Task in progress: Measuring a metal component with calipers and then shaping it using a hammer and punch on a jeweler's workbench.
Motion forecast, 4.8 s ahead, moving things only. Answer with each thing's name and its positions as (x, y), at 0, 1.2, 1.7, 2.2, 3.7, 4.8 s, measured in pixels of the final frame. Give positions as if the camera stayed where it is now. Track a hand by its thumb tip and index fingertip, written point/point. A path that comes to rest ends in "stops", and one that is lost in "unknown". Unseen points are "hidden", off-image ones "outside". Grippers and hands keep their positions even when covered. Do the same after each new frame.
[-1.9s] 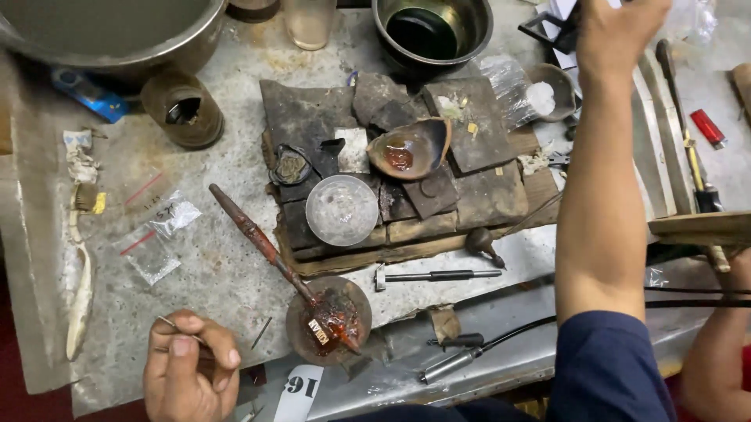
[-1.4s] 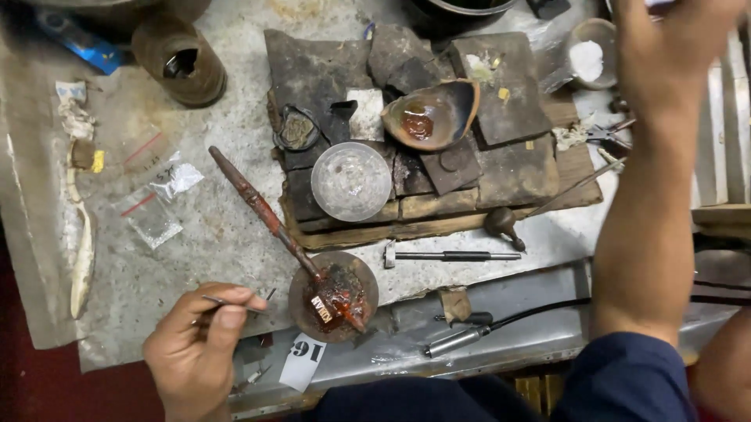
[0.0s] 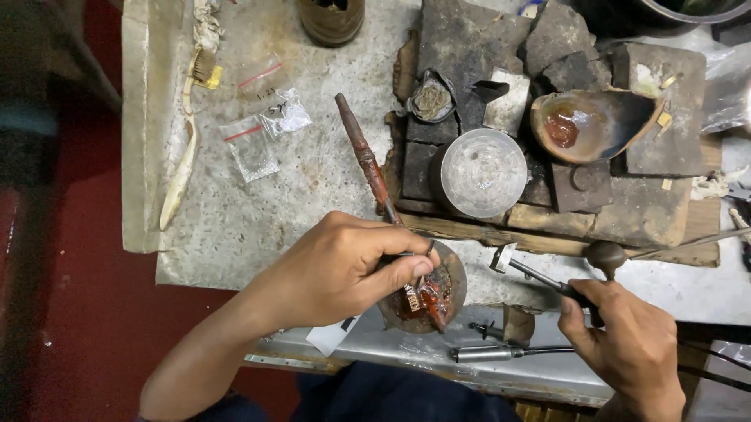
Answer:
small steel hammer with black handle: (554, 284) (538, 313) (535, 320) (548, 313) (526, 312) (579, 284)
thin metal punch: (422, 272) (434, 287) (426, 281) (426, 273) hidden hidden
left hand: (427, 268)/(432, 261) (429, 293)/(429, 282) (427, 293)/(428, 279) (425, 287)/(428, 270) (425, 287)/(423, 286) (391, 318)/(398, 305)
right hand: (568, 297)/(580, 282) (561, 333)/(568, 296) (560, 343)/(567, 302) (578, 339)/(589, 298) (554, 337)/(560, 295) (593, 291)/(605, 277)

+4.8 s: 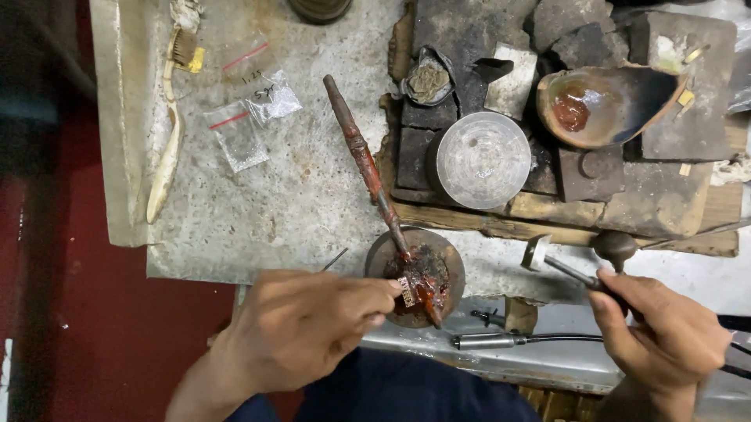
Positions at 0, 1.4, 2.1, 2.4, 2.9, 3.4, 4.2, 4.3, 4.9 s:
small steel hammer with black handle: (583, 278) (557, 295) (595, 295) (581, 288) (612, 297) (587, 289) (616, 323) (609, 328) (558, 289)
thin metal punch: hidden (320, 272) (400, 248) (408, 246) (408, 246) (402, 248) (401, 255) (404, 258) (402, 262)
red pitch stick with metal nameplate: (383, 203) (345, 283) (364, 277) stops
left hand: (376, 321)/(385, 306) (319, 281)/(323, 269) (404, 267)/(408, 261) (411, 263)/(407, 259) (411, 263)/(406, 260) (406, 266)/(401, 260) (406, 270)/(400, 265) (407, 272)/(398, 269) (408, 277)/(394, 276)
right hand: (598, 285)/(611, 271) (518, 269)/(567, 293) (591, 276)/(600, 297) (568, 261)/(601, 290) (592, 292)/(619, 297) (575, 277)/(610, 293) (605, 306)/(633, 315) (599, 321)/(627, 314) (608, 329)/(612, 269)

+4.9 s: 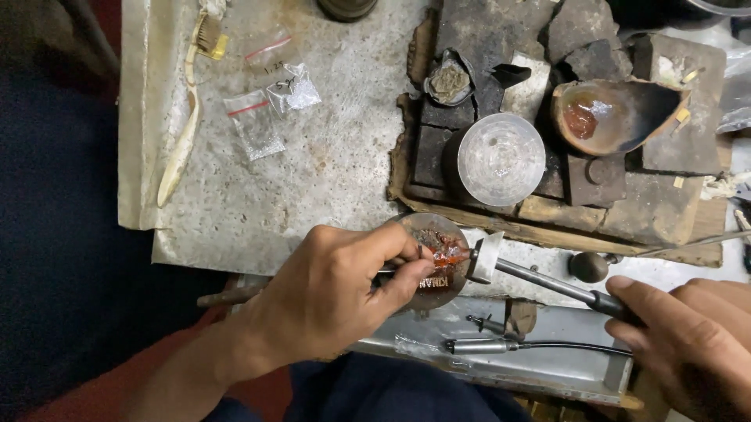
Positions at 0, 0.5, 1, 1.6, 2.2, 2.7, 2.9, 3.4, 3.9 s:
small steel hammer with black handle: (563, 288) (522, 263) (533, 233) (558, 310) (662, 298) (645, 297) (639, 297) (630, 288) (623, 287)
left hand: (426, 269)/(411, 268) (427, 269)/(414, 261) (428, 268)/(417, 266) (430, 279)/(422, 273) (429, 267)/(424, 261) (431, 263)/(424, 258) (431, 262)/(422, 260) stops
right hand: (610, 327)/(616, 269) (584, 313)/(569, 236) (616, 288)/(583, 220) (623, 351)/(610, 277) (700, 333)/(692, 303) (691, 337)/(675, 301) (685, 338)/(669, 301) (663, 319)/(650, 285) (654, 319)/(644, 285)

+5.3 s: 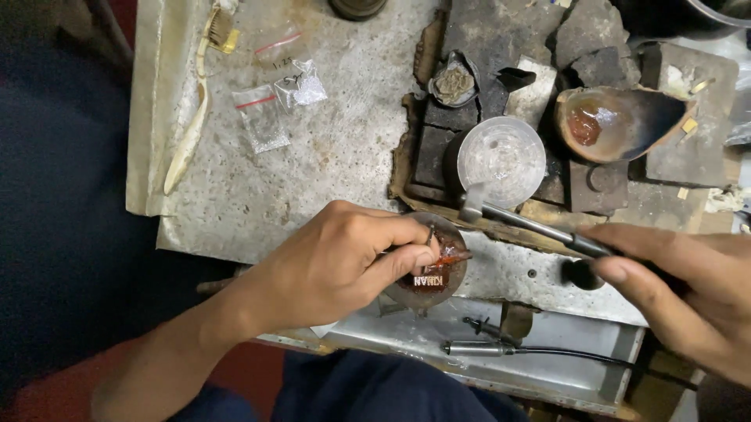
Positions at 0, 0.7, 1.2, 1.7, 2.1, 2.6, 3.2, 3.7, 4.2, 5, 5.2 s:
small steel hammer with black handle: (552, 233) (532, 268) (542, 308) (591, 262) (583, 261) (522, 221) (524, 257) (542, 257) (541, 258) (521, 259) (507, 239)
thin metal punch: (429, 239) hidden hidden (417, 240) (416, 239) (419, 243) (419, 259) (416, 251) stops
left hand: (431, 253)/(395, 274) (424, 274)/(400, 278) (418, 271)/(426, 276) (420, 256)/(419, 266) (418, 252)/(415, 265) (426, 258)/(417, 272) (421, 272)/(419, 266) (420, 266)/(418, 262) (421, 270)/(417, 264) (424, 270)/(402, 269) (423, 266)/(412, 270)
right hand: (613, 274)/(584, 231) (596, 310)/(568, 249) (596, 343)/(587, 286) (643, 309)/(632, 259) (630, 308)/(621, 256) (591, 252)/(559, 215) (616, 309)/(569, 245) (613, 299)/(587, 234) (617, 302)/(585, 235) (595, 298)/(572, 238) (570, 277)/(551, 221)

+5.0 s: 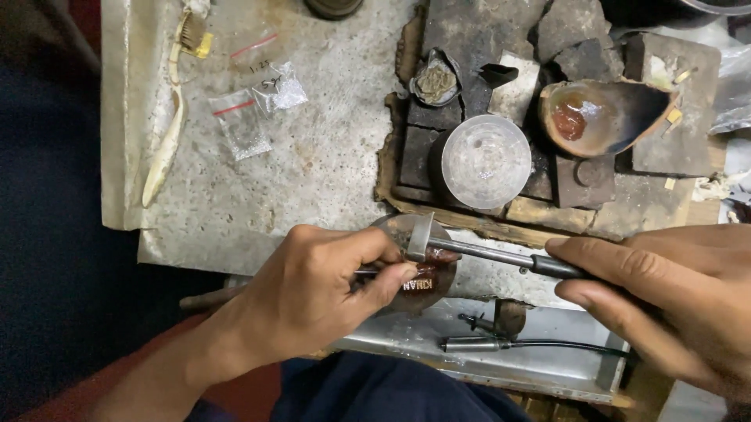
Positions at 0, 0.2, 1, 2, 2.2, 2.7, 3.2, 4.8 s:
small steel hammer with black handle: (507, 257) (491, 238) (496, 265) (632, 293) (614, 296) (542, 283) (536, 271) (545, 280)
thin metal punch: (403, 254) (402, 253) hidden (389, 261) (409, 278) (394, 253) (327, 260) (349, 144)
red pitch stick with metal nameplate: (364, 272) (364, 272) (364, 272) (364, 272) (364, 272) (364, 272) (364, 272) (348, 230)
left hand: (409, 273)/(386, 273) (407, 269)/(397, 273) (413, 276)/(382, 287) (396, 275)/(399, 263) (412, 290)/(412, 279) (401, 271)/(401, 257) (338, 269)/(336, 249) (357, 154)/(356, 129)
right hand: (581, 294)/(556, 234) (555, 274)/(534, 218) (564, 293)/(542, 224) (679, 326)/(655, 286) (648, 326)/(636, 292) (560, 301)/(571, 284) (558, 282)/(572, 273) (415, 313)/(449, 273)

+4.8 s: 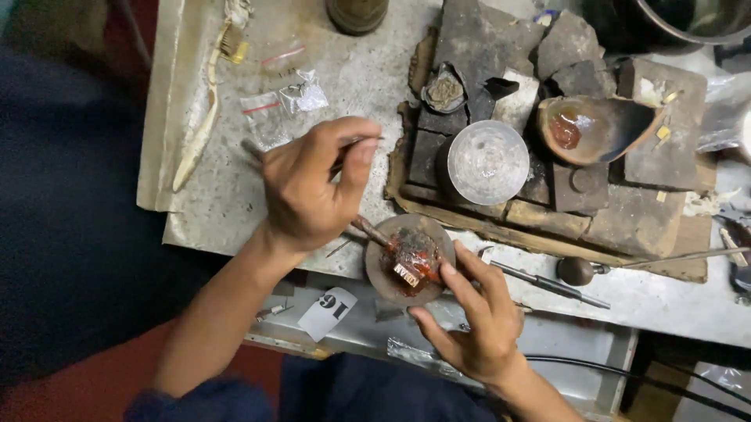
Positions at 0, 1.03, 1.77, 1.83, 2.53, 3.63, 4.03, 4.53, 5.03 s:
thin metal punch: (361, 140) (362, 336) (362, 337) (364, 335) (323, 319) (322, 319) (322, 319) (312, 297) hidden
red pitch stick with metal nameplate: (356, 220) (383, 199) (383, 199) (383, 199) (383, 199) (383, 199) (383, 199) (386, 198) (382, 191)
round steel anvil block: (411, 260) (411, 260) (411, 260) (411, 260) (411, 260) (411, 260) (411, 260) (394, 266) (390, 260)
left hand: (368, 148)/(368, 128) (360, 338)/(373, 334) (348, 327)/(361, 312) (352, 325)/(362, 304) (315, 313)/(314, 278) (313, 303)/(325, 287) (341, 308)/(346, 295) (332, 283)/(338, 272) (340, 290)/(350, 289)
right hand: (414, 308)/(446, 268) outside/(416, 421) (376, 358)/(384, 350) (376, 353)/(384, 346) (359, 348)/(366, 334) (436, 380)/(438, 372) (433, 317)/(468, 287) (405, 305)/(427, 282) (520, 296)/(526, 283)

